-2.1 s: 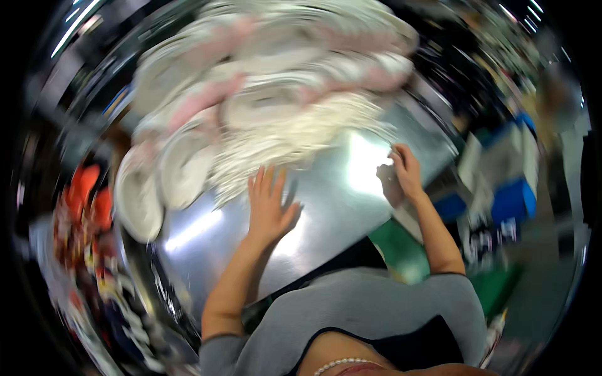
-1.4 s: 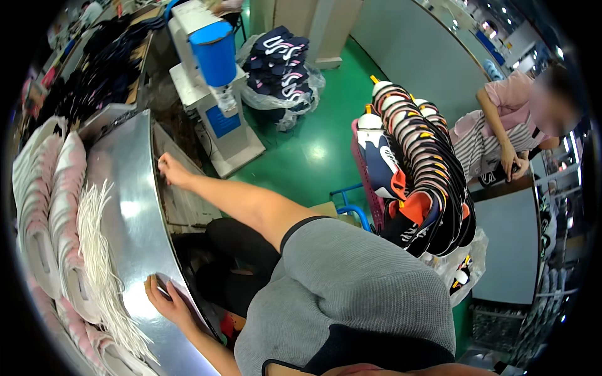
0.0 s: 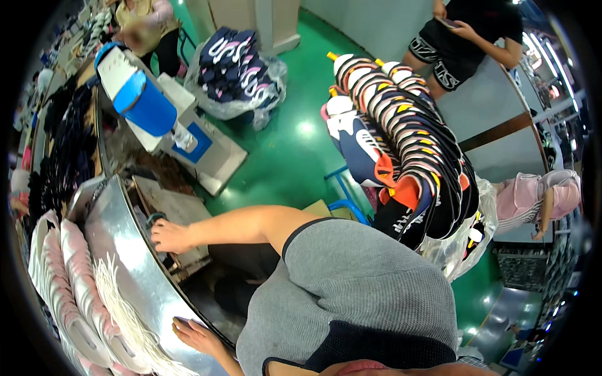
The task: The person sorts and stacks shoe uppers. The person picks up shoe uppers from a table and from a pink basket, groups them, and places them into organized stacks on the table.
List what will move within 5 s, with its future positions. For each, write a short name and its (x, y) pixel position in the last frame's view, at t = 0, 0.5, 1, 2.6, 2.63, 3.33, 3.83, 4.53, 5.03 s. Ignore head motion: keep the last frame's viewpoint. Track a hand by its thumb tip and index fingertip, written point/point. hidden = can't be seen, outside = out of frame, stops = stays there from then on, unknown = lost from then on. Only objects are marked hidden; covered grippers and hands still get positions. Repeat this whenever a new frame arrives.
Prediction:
navy, white and orange shoe upper: (362, 150) (362, 150) (362, 150) (362, 150) (362, 150) (341, 164) (443, 187) (444, 260) (447, 253)
left hand: (189, 321)/(173, 320) (195, 317)/(176, 315) (180, 313)/(162, 311) (311, 146)/(295, 142) (321, 157)/(303, 145) (323, 168)/(316, 157) (392, 168)/(421, 171) (444, 234)/(454, 232) (395, 162)/(391, 148)
right hand: (167, 249)/(162, 249) (157, 241)/(154, 243) (165, 269)/(149, 261) (427, 192)/(443, 153) (427, 192)/(443, 153) (430, 191)/(447, 157) (429, 194)/(450, 161) (446, 253)/(467, 203) (447, 227)/(461, 182)

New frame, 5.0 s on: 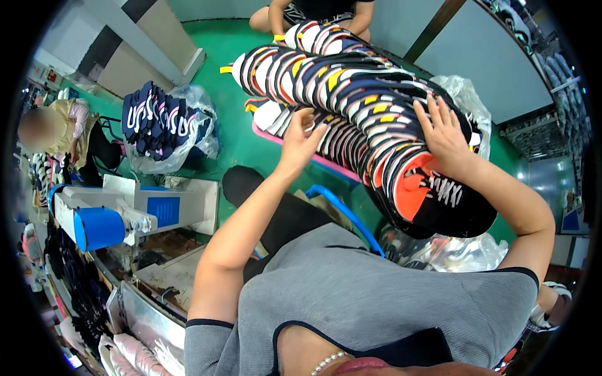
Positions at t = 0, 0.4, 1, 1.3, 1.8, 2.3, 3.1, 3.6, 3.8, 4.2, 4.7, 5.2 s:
long stack of nested shoe uppers: (390, 127) (384, 115) (391, 121) (403, 123) (296, 127) (270, 233) (244, 184) (238, 152) (226, 178) (225, 197) (236, 186) (243, 178)
wooden drawer: (177, 282) (177, 282) (177, 282) (177, 282) (177, 282) (177, 282) (177, 282) (177, 282) (177, 282) (177, 282) (170, 303) (168, 291)
navy, white and orange shoe upper: (442, 197) (441, 201) (440, 191) (454, 215) (443, 225) hidden hidden hidden hidden hidden hidden hidden
left hand: (327, 127)/(316, 113) (330, 94)/(319, 57) (333, 83)/(328, 63) (350, 72)/(347, 52) (236, 7)/outside (217, 230)/(218, 229) (225, 195)/(226, 194) (230, 159)/(229, 153) (176, 200)/(172, 192) (165, 348)/(166, 349) (180, 287)/(172, 290) (155, 241)/(145, 247)
right hand: (430, 163)/(421, 105) (428, 170)/(424, 114) (415, 156)/(410, 110) (441, 165)/(434, 124) (399, 160)/(375, 93) (284, 217)/(254, 208) (239, 178)/(233, 176) (246, 168)/(237, 167) (237, 175)/(228, 174) (222, 204)/(213, 205) (232, 192)/(224, 194) (237, 175)/(237, 180)

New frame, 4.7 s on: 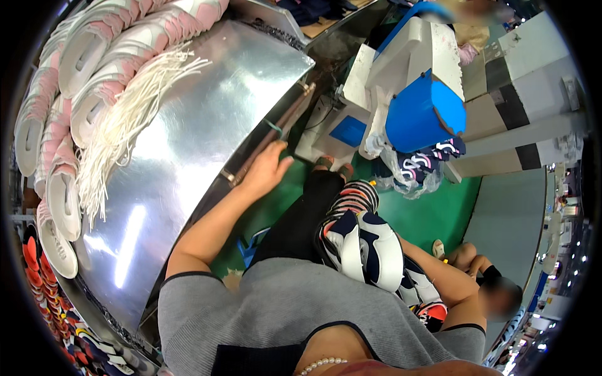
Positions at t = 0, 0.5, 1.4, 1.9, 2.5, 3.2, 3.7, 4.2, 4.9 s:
long stack of nested shoe uppers: (362, 240) (363, 241) (349, 222) (356, 232) (374, 214) (364, 224) (350, 218) stops
wooden drawer: (271, 136) (286, 129) stops
left hand: (289, 160)/(285, 144) (328, 111)/(323, 90) (364, 223)/(340, 227) (364, 211)/(355, 232) (317, 176)/(327, 197) (316, 230)/(299, 226) (340, 241)/(336, 242) (349, 226)/(347, 228) (333, 144)/(336, 152)
right hand: (364, 244)/(361, 229) (372, 245)/(365, 240) (350, 228)/(355, 221) (370, 229)/(375, 212) (317, 221)/(324, 199) (319, 263)/(324, 252) (364, 237)/(365, 229) (371, 216)/(377, 204) (370, 160)/(367, 152)

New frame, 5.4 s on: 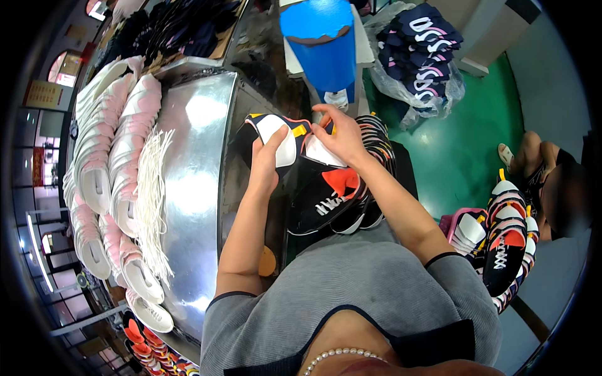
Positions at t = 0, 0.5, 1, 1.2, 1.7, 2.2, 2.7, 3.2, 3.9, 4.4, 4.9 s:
long stack of nested shoe uppers: (362, 174) (362, 174) (362, 174) (362, 174) (362, 174) (362, 174) (357, 170) (376, 173) (395, 175) stops
black shoe upper with yellow tab: (268, 141) (291, 109) (299, 108) (304, 112) (288, 158) (283, 117) (286, 139) (166, 114) (169, 127) stops
black shoe upper with yellow tab: (325, 150) (340, 136) (342, 133) (340, 133) (343, 129) (304, 111) (287, 128) (171, 101) (172, 115) stops
black shoe upper with yellow tab: hidden hidden hidden hidden hidden hidden hidden hidden (307, 179) (328, 164) (298, 121)
black shoe upper with yellow tab: hidden hidden hidden hidden hidden hidden hidden hidden (327, 153) (367, 150) (345, 172)
left hand: (282, 130)/(287, 125) (318, 109)/(318, 105) (320, 106)/(319, 102) (314, 100)/(313, 96) (293, 139)/(297, 135) (317, 107)/(310, 98) (276, 118)/(283, 112) (194, 81)/(184, 79) (324, 157)/(335, 155) (335, 154)/(341, 151) (328, 115)/(326, 111)
right hand: (319, 127)/(322, 111) (339, 108)/(341, 106) (341, 106)/(338, 106) (339, 101)/(335, 103) (361, 112)/(359, 109) (339, 101)/(340, 104) (345, 172)/(352, 148) (366, 182)/(371, 174) (329, 157)/(341, 132) (371, 124)/(370, 120) (349, 122)/(348, 119)

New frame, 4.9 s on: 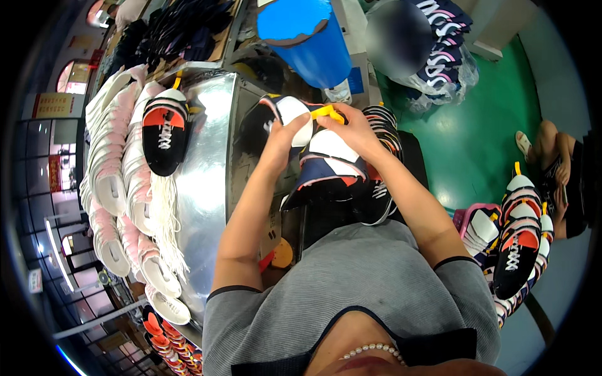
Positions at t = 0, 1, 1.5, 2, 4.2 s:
black shoe upper with yellow tab: (275, 122) (272, 162) (274, 158) (277, 116) hidden
black shoe upper with yellow tab: (327, 169) (361, 156) (291, 139) (293, 113) hidden
black shoe upper with yellow tab: hidden hidden (361, 158) (346, 147) (320, 117)
left hand: (301, 114)/(302, 110) (296, 158)/(289, 143) (306, 135)/(304, 126) (322, 104)/(317, 95) (312, 88)/(322, 86)
right hand: (326, 118)/(328, 115) (404, 103)/(395, 111) (371, 118)/(366, 116) (341, 100)/(343, 101) (347, 87)/(347, 93)

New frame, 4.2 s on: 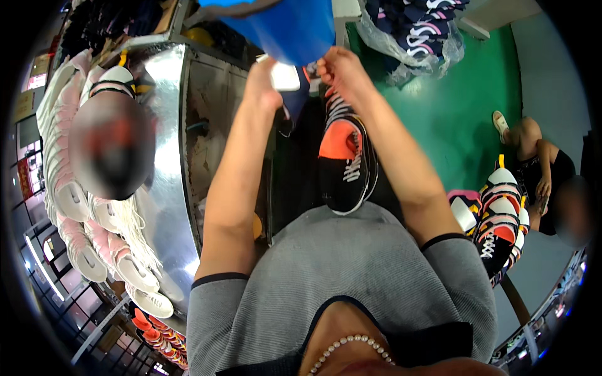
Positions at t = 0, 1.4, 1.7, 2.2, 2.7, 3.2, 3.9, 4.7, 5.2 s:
long stack of nested shoe uppers: (346, 150) (346, 150) (346, 150) (346, 150) (346, 150) (346, 150) (346, 150) (346, 136) (353, 120)
black shoe upper with yellow tab: (287, 89) (112, 161) stops
black shoe upper with yellow tab: hidden (287, 172) (272, 154) (256, 97) (287, 83) (264, 147) (280, 111) (111, 190) (114, 190)
black shoe upper with yellow tab: hidden (301, 134) (333, 132) (317, 139) (316, 127) (295, 119) (279, 92) (107, 168) (108, 169)
left hand: (278, 54)/(290, 52) (276, 127)/(307, 118) (283, 125)/(302, 127) (291, 83)/(292, 80) (275, 51)/(294, 49) (303, 118)/(300, 106) (260, 63)/(278, 61) (104, 144)/(100, 139) (289, 153)/(313, 138)
right hand: (321, 54)/(320, 59) (320, 147)/(349, 103) (358, 96)/(355, 92) (305, 87)/(313, 79) (321, 51)/(319, 61) (330, 75)/(324, 80) (331, 48)/(332, 57) (366, 115)/(364, 96) (332, 145)/(368, 95)

